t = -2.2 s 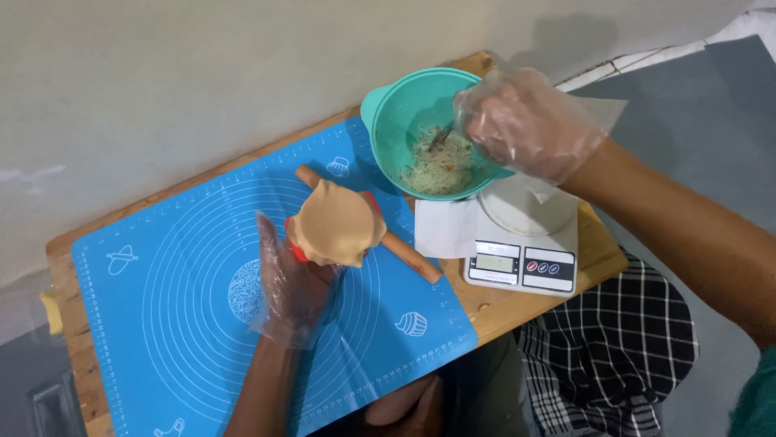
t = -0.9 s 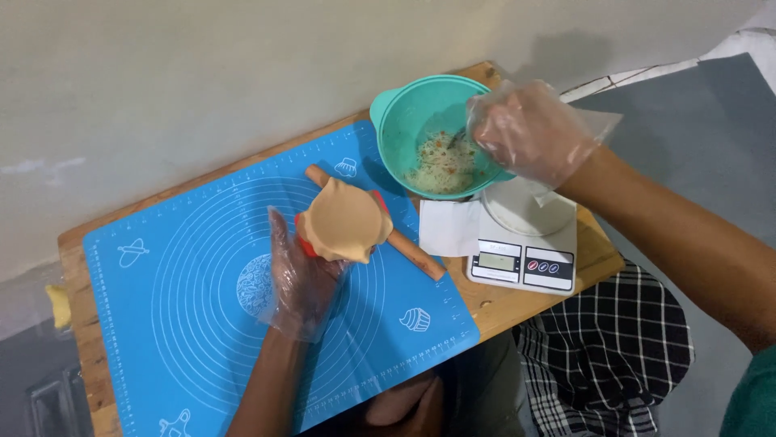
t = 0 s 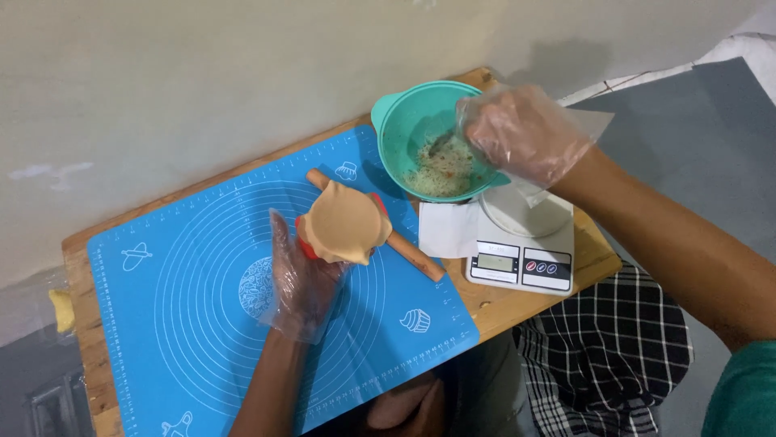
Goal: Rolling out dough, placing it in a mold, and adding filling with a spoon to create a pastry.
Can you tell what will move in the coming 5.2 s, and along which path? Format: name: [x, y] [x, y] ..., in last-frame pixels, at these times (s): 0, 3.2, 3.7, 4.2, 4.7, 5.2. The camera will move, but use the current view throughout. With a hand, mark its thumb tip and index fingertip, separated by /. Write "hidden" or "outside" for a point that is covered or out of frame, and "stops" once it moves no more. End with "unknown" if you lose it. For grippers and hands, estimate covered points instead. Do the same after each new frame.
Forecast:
red pastry mold lined with dough: [344, 225] [400, 238] stops
metal spoon: [449, 137] [438, 159] [428, 137] [446, 123] [431, 172] [441, 178]
left hand: [263, 209]/[340, 200] [336, 213]/[395, 212] [337, 216]/[396, 212] [334, 217]/[390, 209] [331, 207]/[396, 214] [331, 208]/[395, 214]
right hand: [481, 141]/[498, 150] [475, 98]/[478, 104] [461, 126]/[447, 126] [467, 106]/[483, 129] [456, 164]/[462, 173] [476, 164]/[472, 165]

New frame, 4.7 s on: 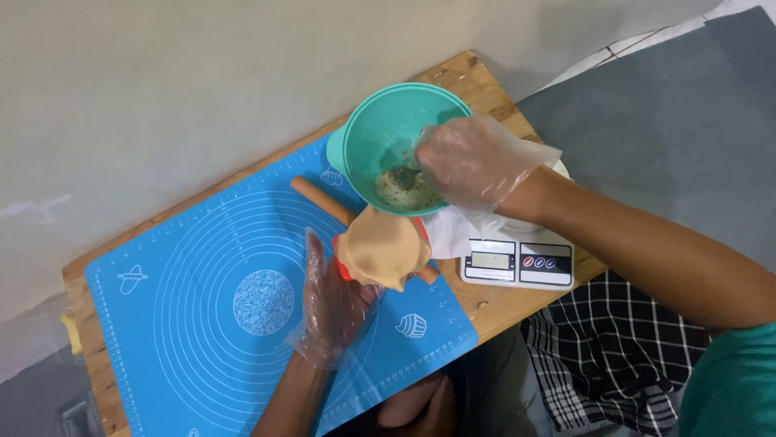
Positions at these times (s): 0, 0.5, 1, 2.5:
red pastry mold lined with dough: [383, 248] [385, 250] [381, 250] [356, 298]
metal spoon: [415, 172] [424, 179] [431, 161] [396, 263]
left hand: [304, 224]/[378, 222] [303, 226]/[377, 221] [303, 225]/[370, 220] [287, 230]/[356, 273]
right hand: [440, 162]/[447, 171] [459, 162]/[455, 162] [448, 160]/[436, 158] [428, 257]/[409, 244]

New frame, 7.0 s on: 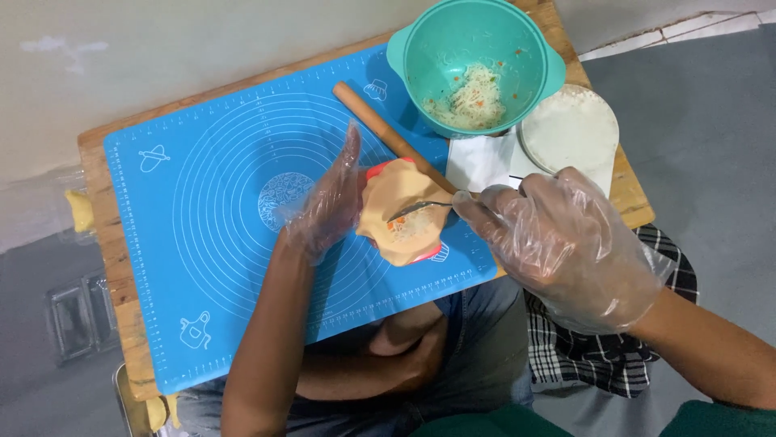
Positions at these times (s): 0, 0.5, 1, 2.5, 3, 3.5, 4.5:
red pastry mold lined with dough: [404, 212] [404, 212] [407, 211] [405, 214] [401, 206] [391, 190] [448, 287]
metal spoon: [439, 204] [436, 208] [446, 193] [456, 201] [505, 78] [486, 96] [486, 96]
left hand: [353, 143]/[382, 174] [360, 191]/[368, 163] [355, 124]/[378, 193] [357, 151]/[380, 174] [364, 137]/[372, 187] [303, 105]/[380, 165] [446, 319]/[464, 270]
right hand: [501, 207]/[461, 193] [492, 209]/[455, 195] [507, 202]/[473, 186] [528, 188]/[481, 188] [540, 85]/[532, 81] [530, 116]/[543, 115] [454, 293]/[440, 264]

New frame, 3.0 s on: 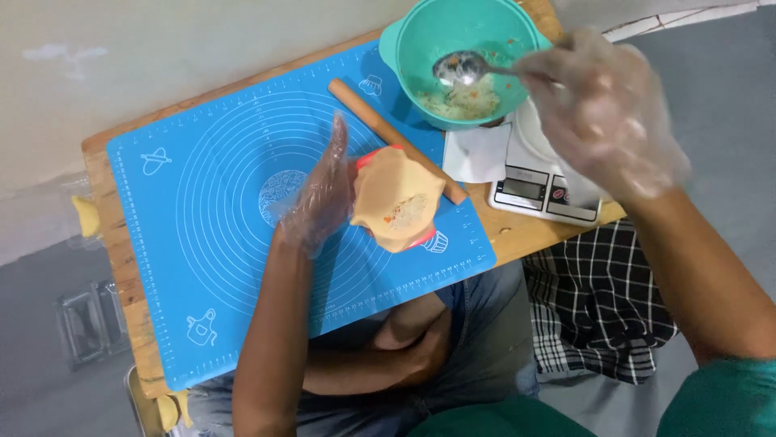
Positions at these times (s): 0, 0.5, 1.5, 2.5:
red pastry mold lined with dough: [396, 199] [384, 183] [442, 275] [436, 272]
metal spoon: [495, 69] [478, 88] stops
left hand: [357, 132]/[367, 182] [295, 101]/[373, 158] [440, 305]/[454, 255] [418, 291]/[409, 232]
right hand: [528, 74]/[521, 71] [518, 104]/[531, 102] [449, 281]/[436, 254] [411, 337]/[463, 267]

